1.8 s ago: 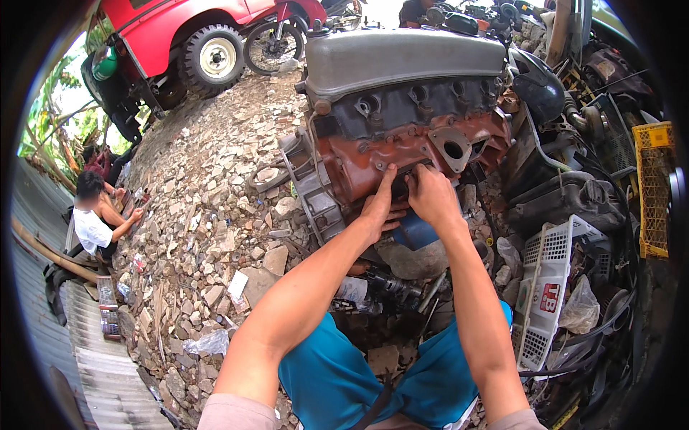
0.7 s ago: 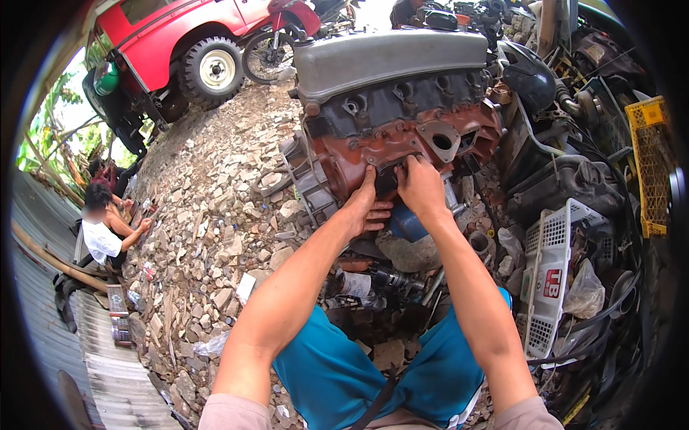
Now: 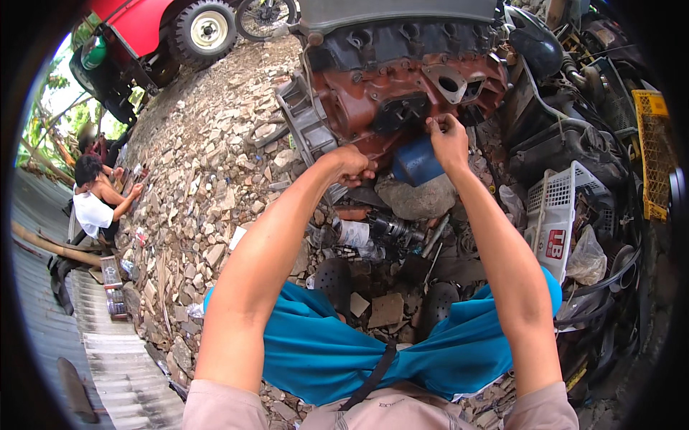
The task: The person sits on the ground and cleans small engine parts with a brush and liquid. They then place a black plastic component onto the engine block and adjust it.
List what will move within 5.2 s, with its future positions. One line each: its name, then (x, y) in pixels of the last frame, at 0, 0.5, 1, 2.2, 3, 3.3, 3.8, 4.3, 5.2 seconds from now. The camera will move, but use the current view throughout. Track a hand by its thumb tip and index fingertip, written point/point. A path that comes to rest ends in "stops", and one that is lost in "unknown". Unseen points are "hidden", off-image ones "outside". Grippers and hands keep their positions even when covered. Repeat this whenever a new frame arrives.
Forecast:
long-handled cleaning brush: (433, 264) (433, 264) (433, 264) (433, 264) (433, 264) (433, 256) (435, 245) (462, 155) (447, 124)
white printed paper scrap: (354, 233) (354, 233) (355, 231) (370, 252) stops
left hand: (376, 168)/(372, 175) (354, 242)/(352, 236) (349, 247)/(352, 241) (361, 239)/(360, 230) (362, 240)/(355, 231) (360, 236)/(354, 232) (363, 189)/(366, 193) (384, 168)/(391, 165) (394, 164)/(390, 156)
right hand: (431, 119)/(433, 128) (418, 240)/(421, 236) (413, 258)/(417, 255) (445, 255)/(446, 252) (440, 263)/(444, 263) (433, 264)/(439, 266) (433, 250)/(437, 245) (473, 173)/(466, 175) (457, 168)/(458, 160)

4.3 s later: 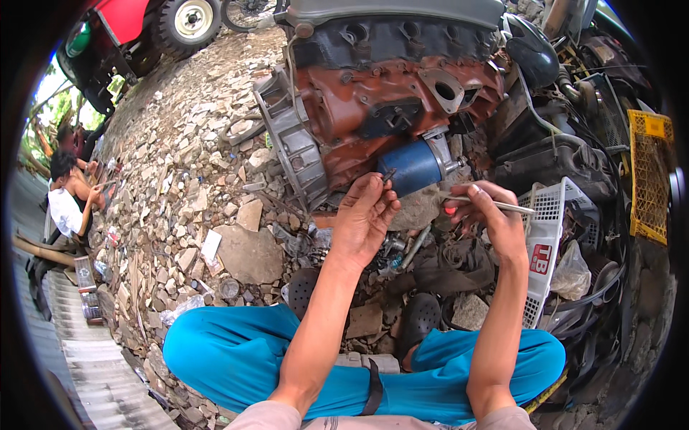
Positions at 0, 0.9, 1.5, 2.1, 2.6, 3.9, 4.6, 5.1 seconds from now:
long-handled cleaning brush: (487, 202) (494, 199) (504, 200) (501, 200) (502, 203) (497, 195) (495, 205) (454, 224)
small metal bolt: (388, 176) (399, 177) (393, 185) (392, 183) (390, 183) (378, 180) (366, 172) (361, 179)
left hand: (369, 181)/(377, 177) (384, 182)/(379, 172) (382, 181)/(382, 178) (380, 179)/(375, 178) (379, 180)/(373, 179) (363, 175)/(365, 178) (351, 173)/(349, 174) (347, 173)/(345, 171)
right hand: (468, 192)/(458, 193) (456, 192)/(457, 181) (447, 195)/(446, 189) (436, 196)/(436, 189) (433, 197)/(434, 188) (432, 182)/(434, 174) (417, 201)/(420, 186) (390, 206)/(393, 192)

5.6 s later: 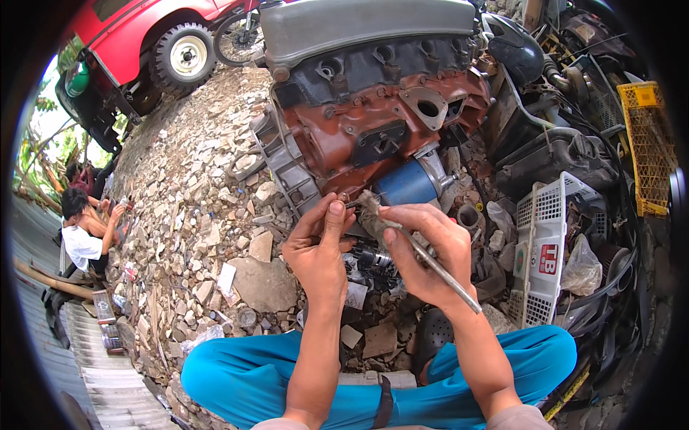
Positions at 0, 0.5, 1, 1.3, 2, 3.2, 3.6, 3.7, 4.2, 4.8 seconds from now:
long-handled cleaning brush: (420, 252) (423, 258) (444, 242) (450, 234) (458, 224) (443, 225) (446, 234) (452, 228) (446, 233) (450, 223)
small metal bolt: (351, 204) (344, 200) (358, 203) (366, 207) (372, 209) (389, 214) (379, 212) (378, 206) (368, 204) (370, 205)
left hand: (336, 204)/(333, 196) (330, 204)/(326, 194) (349, 212)/(344, 198) (351, 214)/(348, 198) (363, 218)/(356, 203) (374, 222)/(381, 211) (365, 215)/(370, 205) (365, 216)/(369, 205) (358, 214)/(362, 205) unknown
right hand: (392, 229)/(390, 212) (394, 240)/(389, 224) (411, 228)/(404, 217) (420, 214)/(415, 201) (427, 217)/(419, 204) (411, 208)/(406, 201) (429, 207)/(408, 226) (434, 199)/(418, 217) (422, 214)/(411, 230) (425, 195)/(420, 211)

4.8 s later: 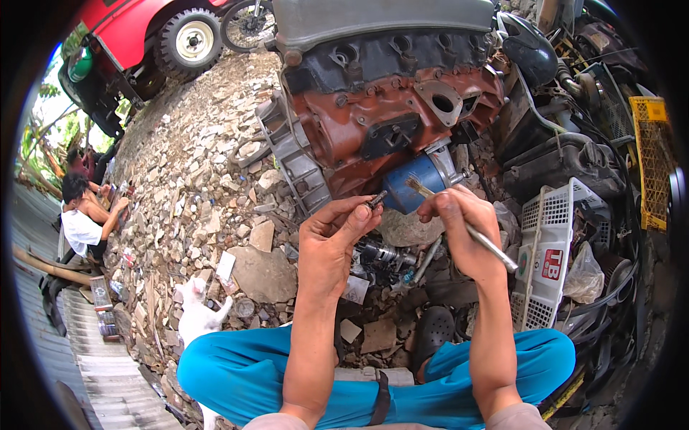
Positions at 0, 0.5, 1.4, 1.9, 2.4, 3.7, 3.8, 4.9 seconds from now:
long-handled cleaning brush: (463, 225) (462, 234) (471, 239) (477, 229) (475, 237) (467, 241) (464, 244) (412, 264)
small metal bolt: (380, 202) (381, 202) (383, 204) (389, 205) (389, 206) (381, 205) (380, 205) (349, 196)
right hand: (440, 195)/(432, 210) (442, 211)/(428, 229) (456, 215)/(432, 244) (461, 198)/(442, 218) (456, 210)/(439, 230) (459, 215)/(427, 240) (452, 219)/(423, 240) (388, 246)/(381, 251)

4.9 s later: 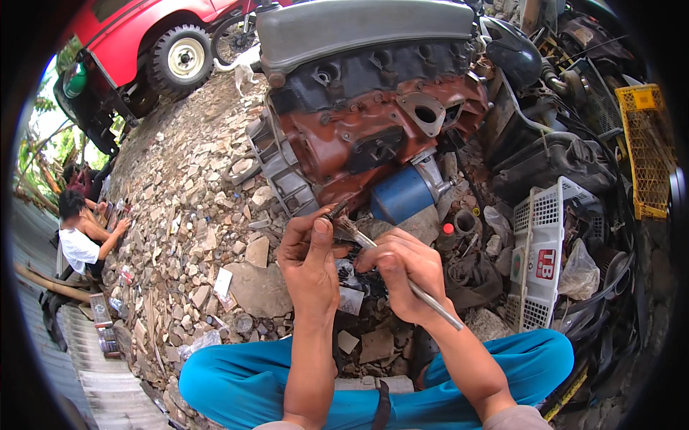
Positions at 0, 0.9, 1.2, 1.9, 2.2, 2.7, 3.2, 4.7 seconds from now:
long-handled cleaning brush: (396, 272) (488, 240) (438, 223) (434, 228) (439, 230) (457, 220) (433, 238) (434, 249)
small metal bolt: (335, 211) (344, 207) (362, 210) (374, 223) (378, 223) (378, 228) (379, 233) (380, 242)
left hand: (321, 225)/(324, 215) (336, 214)/(333, 205) (341, 215)/(350, 210) (349, 219)/(366, 215) (354, 220)/(373, 216) (354, 222)/(376, 218) (352, 226)/(374, 221) (350, 230)/(376, 226)
right hand: (372, 256)/(367, 261) (492, 219)/(469, 206) (408, 212)/(416, 203) (394, 231)/(413, 218) (398, 228)/(418, 219) (431, 204)/(426, 190) (403, 240)/(400, 220) (402, 247)/(404, 231)

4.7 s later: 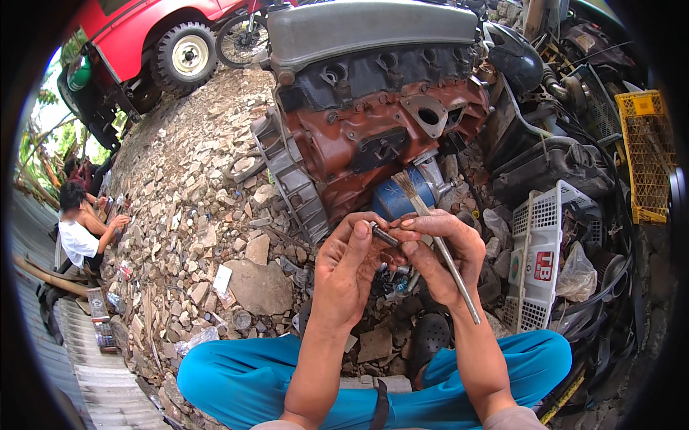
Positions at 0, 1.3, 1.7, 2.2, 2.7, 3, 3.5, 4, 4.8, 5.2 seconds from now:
long-handled cleaning brush: (437, 243) (480, 207) (482, 201) (477, 201) (467, 205) (460, 216) (454, 224) (452, 234) (443, 240) (429, 243)
small metal bolt: (384, 235) (374, 209) (365, 205) (368, 203) (375, 207) (379, 213) (376, 214) (369, 211) (367, 212) (378, 213)
left hand: (355, 224)/(380, 221) (357, 216)/(367, 208) (350, 218)/(357, 204) (356, 217)/(360, 201) (369, 217)/(368, 203) (369, 218)/(365, 207) (366, 218)/(363, 210) (356, 215)/(351, 206) (355, 215)/(351, 206) (364, 217)/(361, 206)
right hand: (405, 241)/(408, 225) (523, 188)/(452, 174) (513, 181)/(457, 181) (467, 187)/(452, 176) (442, 202)/(441, 193) (421, 215)/(424, 206) (412, 223)/(412, 209) (405, 228)/(404, 217) (399, 234)/(397, 222) (396, 225)/(395, 205)

